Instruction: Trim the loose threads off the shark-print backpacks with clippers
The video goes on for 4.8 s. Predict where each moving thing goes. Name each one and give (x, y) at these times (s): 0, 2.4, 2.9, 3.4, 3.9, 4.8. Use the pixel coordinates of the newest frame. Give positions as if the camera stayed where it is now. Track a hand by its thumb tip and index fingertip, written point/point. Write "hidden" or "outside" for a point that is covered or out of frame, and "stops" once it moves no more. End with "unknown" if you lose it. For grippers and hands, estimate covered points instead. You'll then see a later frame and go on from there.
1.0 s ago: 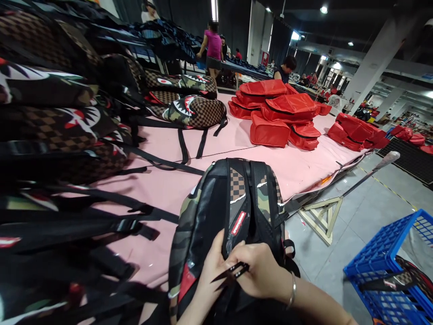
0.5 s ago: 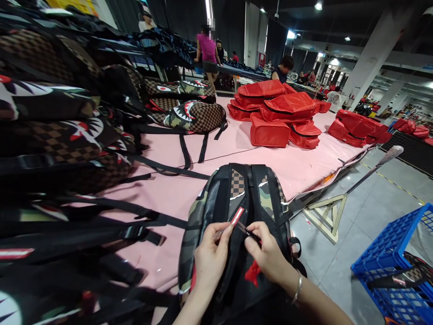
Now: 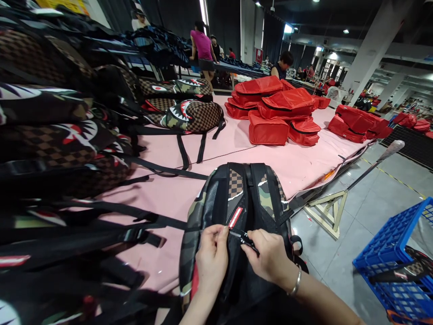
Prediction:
checkered camo shark-print backpack: (237, 244) (241, 231) (237, 216) (238, 216) (245, 211) (222, 214)
black thread clippers with red ribbon: (245, 239) (276, 212) (248, 182) (238, 173) (292, 194) (275, 221)
left hand: (225, 228)/(222, 232) (226, 173)/(223, 177) (226, 164)/(224, 169) (229, 161)/(225, 168) unknown
right hand: (246, 245)/(245, 239) (277, 209)/(273, 208) (244, 183)/(246, 180) (234, 173)/(238, 170) (292, 193)/(289, 194) (267, 220)/(273, 221)

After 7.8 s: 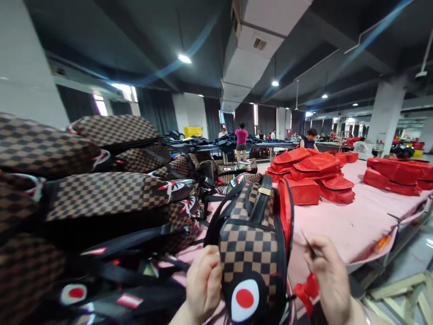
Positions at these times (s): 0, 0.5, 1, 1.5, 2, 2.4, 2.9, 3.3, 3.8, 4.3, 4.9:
checkered camo shark-print backpack: (254, 253) (248, 256) (260, 256) (258, 257) (258, 256) (252, 265) (251, 268) (248, 269) (267, 268) (259, 251) (239, 247)
black thread clippers with red ribbon: hidden (268, 228) (269, 224) (263, 227) (265, 229) (264, 231) (263, 231) (276, 225) (321, 211) (348, 210) (293, 265)
left hand: (218, 266)/(225, 273) (226, 239)/(221, 215) (236, 224)/(237, 218) (241, 213)/(239, 218) (241, 211)/(240, 218) (238, 215)/(240, 222) (239, 215)/(240, 222) (243, 201)/(243, 211) (278, 194)/(274, 180) (258, 169)/(262, 162) (235, 180)/(238, 174)

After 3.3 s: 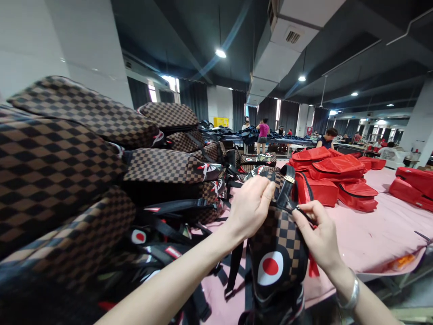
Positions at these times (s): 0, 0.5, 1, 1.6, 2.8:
checkered camo shark-print backpack: (277, 246) (290, 250) (283, 234) (266, 227) (277, 240)
black thread clippers with red ribbon: (302, 213) (348, 208) (377, 212) (316, 252) (333, 217)
left hand: (276, 187)/(273, 196) (304, 187)/(301, 173) (288, 160)/(292, 154) (264, 169)/(266, 164) (297, 197)/(299, 202)
right hand: (297, 214)/(298, 216) (354, 214)/(341, 217) (364, 203)/(359, 202) (311, 254)/(304, 254) (331, 222)/(331, 212)

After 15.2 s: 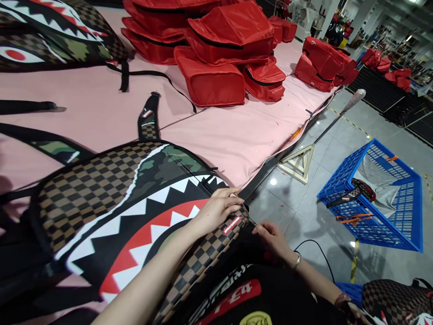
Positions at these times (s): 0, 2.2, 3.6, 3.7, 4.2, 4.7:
black thread clippers with red ribbon: (256, 226) (251, 221) (235, 223) (234, 223) (239, 221) (240, 220)
left hand: (239, 204)/(244, 201) (197, 228)/(191, 213) (196, 251)/(197, 246) (197, 251)/(197, 247) (192, 256)/(192, 252) (192, 259)/(193, 258)
right hand: (256, 227)/(253, 235) (252, 225)/(249, 224) (240, 221)/(236, 221) (240, 222)/(236, 221) (244, 221)/(241, 218) (244, 220)/(241, 218)

